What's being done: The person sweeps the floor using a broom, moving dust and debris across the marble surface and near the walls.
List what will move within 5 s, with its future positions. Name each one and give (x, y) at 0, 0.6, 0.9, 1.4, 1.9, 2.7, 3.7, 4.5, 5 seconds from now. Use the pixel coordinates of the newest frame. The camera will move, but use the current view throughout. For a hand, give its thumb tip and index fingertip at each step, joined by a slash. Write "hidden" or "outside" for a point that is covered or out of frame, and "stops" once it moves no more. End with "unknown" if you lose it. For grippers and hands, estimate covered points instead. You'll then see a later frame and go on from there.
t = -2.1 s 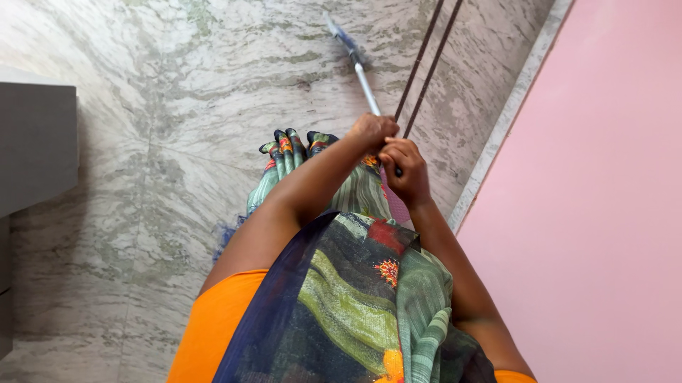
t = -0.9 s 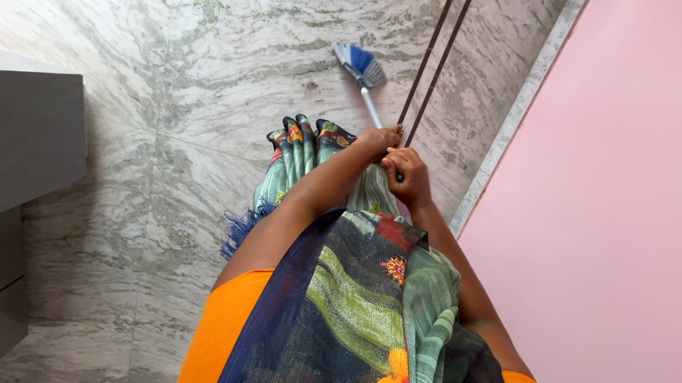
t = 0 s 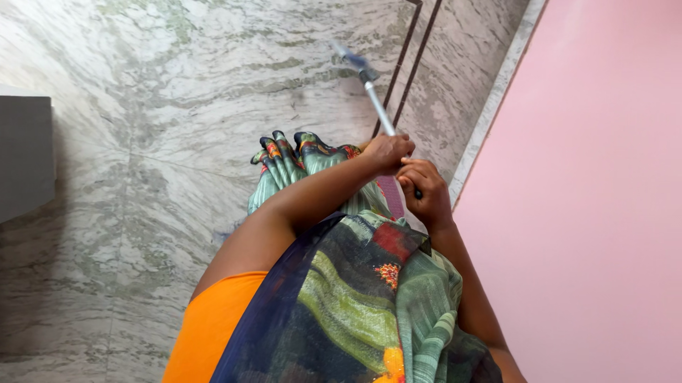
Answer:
blue and grey long-handled broom: (372, 93) (384, 98) (373, 108) (382, 108) (390, 116) (443, 43) outside outside outside
left hand: (406, 162)/(405, 154) (399, 158)/(402, 149) (421, 162)/(411, 158) (421, 175)/(411, 171) (413, 179)/(408, 173) (448, 27)/(435, 42) outside outside unknown
right hand: (397, 174)/(400, 180) (400, 166)/(401, 164) (427, 171)/(424, 180) (391, 207)/(398, 210) (388, 194)/(396, 199) (464, 152)/(464, 152) (463, 76)/(462, 87) (427, 22)/(436, 23) outside

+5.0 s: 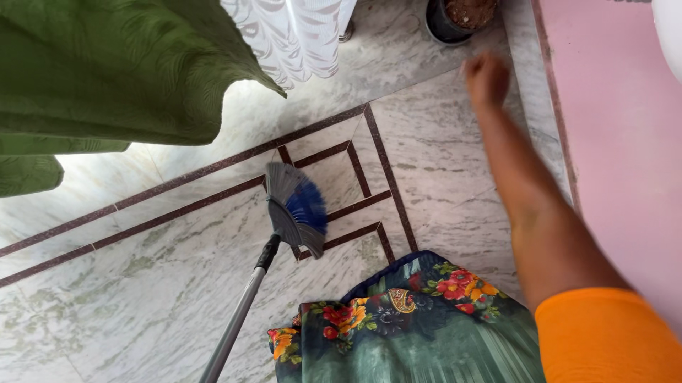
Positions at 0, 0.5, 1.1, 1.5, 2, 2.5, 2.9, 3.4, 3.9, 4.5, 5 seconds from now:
blue and grey long-handled broom: (254, 293) (261, 273) hidden (583, 191) (487, 378) outside outside outside outside outside outside
right hand: (463, 51)/(475, 62) (457, 55)/(483, 30) unknown

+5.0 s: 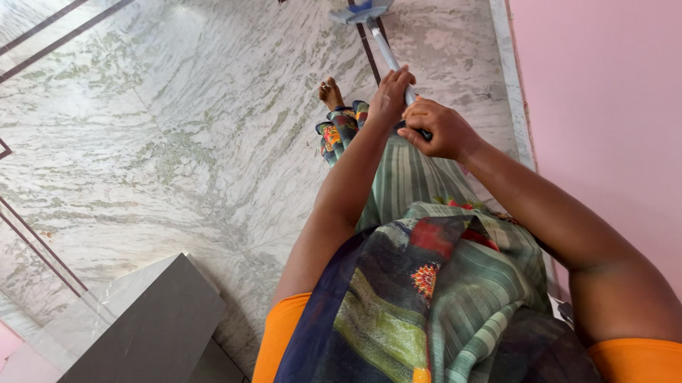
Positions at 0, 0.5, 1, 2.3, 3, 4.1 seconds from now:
blue and grey long-handled broom: (384, 48) (351, 95) (326, 142) (276, 204) (289, 231) (311, 246)
left hand: (407, 95)/(411, 82) (385, 134)/(385, 124) (365, 164)/(364, 153) (323, 217)/(317, 208) (343, 237)/(337, 224) (358, 259)/(352, 245)
right hand: (400, 135)/(408, 129) (376, 169)/(383, 165) (350, 179)/(357, 183) (316, 272)/(310, 247) (331, 314)/(328, 292) (340, 310)/(342, 291)

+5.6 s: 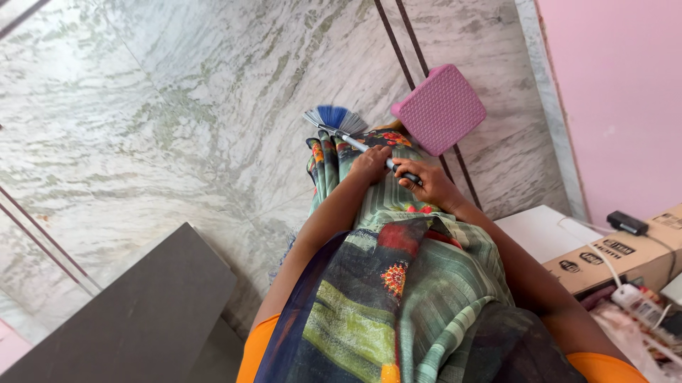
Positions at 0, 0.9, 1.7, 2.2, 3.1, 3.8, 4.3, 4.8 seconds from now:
blue and grey long-handled broom: (351, 140) (451, 67) (544, 82) (603, 52) outside outside outside outside
left hand: (391, 167)/(389, 155) (469, 112)/(459, 110) (522, 134)/(524, 129) (566, 113)/(565, 107) (554, 62)/(566, 54) (553, 24)/(555, 16) (526, 45)/(528, 39) (570, 16)/(578, 4)
right hand: (396, 183)/(398, 172) (487, 144)/(488, 132) (561, 158)/(564, 148) (600, 119)/(610, 113) (623, 31)/(623, 24) outside (595, 4)/(593, 3) outside

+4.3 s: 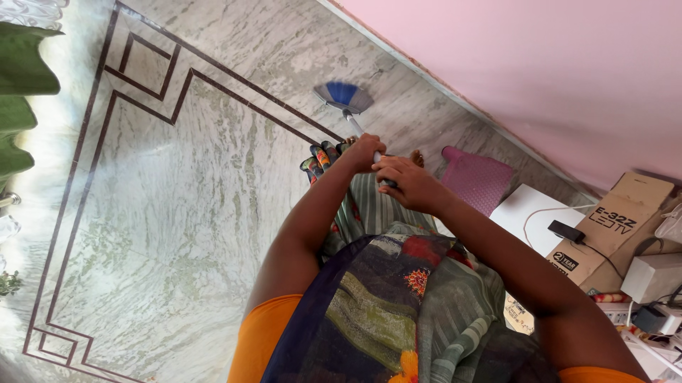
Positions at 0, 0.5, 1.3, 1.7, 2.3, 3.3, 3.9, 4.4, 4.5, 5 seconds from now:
blue and grey long-handled broom: (353, 122) (376, 88) (420, 116) (418, 131) (467, 144) (501, 208) (487, 186) (487, 208) (498, 207) (479, 188)
left hand: (382, 161)/(380, 157) (398, 135)/(397, 127) (435, 168)/(433, 160) (423, 172)/(430, 166) (458, 191)/(463, 184) (481, 240)/(485, 233) (467, 224)/(469, 217) (469, 237)/(475, 228) (479, 241)/(482, 232) (458, 217)/(463, 213)
right hand: (378, 192)/(382, 180) (386, 170)/(390, 162) (413, 192)/(423, 191) (405, 188)/(414, 191) (447, 210)/(456, 213) (489, 275)/(499, 276) (474, 250)/(479, 251) (490, 267)/(497, 270) (498, 278)/(506, 279) (477, 243)/(481, 248)

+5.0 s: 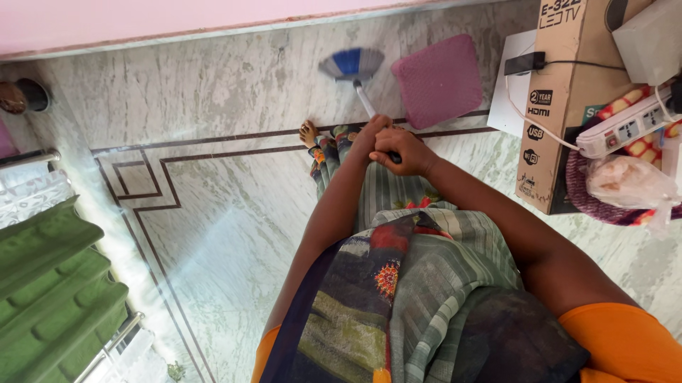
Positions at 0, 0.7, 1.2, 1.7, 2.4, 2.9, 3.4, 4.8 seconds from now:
blue and grey long-handled broom: (363, 98) (392, 96) (447, 90) (463, 97) (507, 56) (468, 60) (441, 78) (452, 61)
pink plastic stool: (438, 81) (438, 81) (438, 81) (450, 102) (463, 116) stops
left hand: (389, 134)/(391, 127) (424, 145)/(413, 142) (460, 147)/(447, 141) (473, 155)/(462, 148) (483, 113)/(485, 111) (451, 119)/(452, 114) (439, 134)/(440, 130) (462, 133)/(454, 126)
right hand: (371, 158)/(385, 158) (395, 186)/(413, 182) (418, 178)/(434, 180) (432, 177)/(450, 182) (466, 105)/(472, 113) (439, 120)/(448, 129) (427, 145)/(441, 154) (439, 165)/(455, 161)

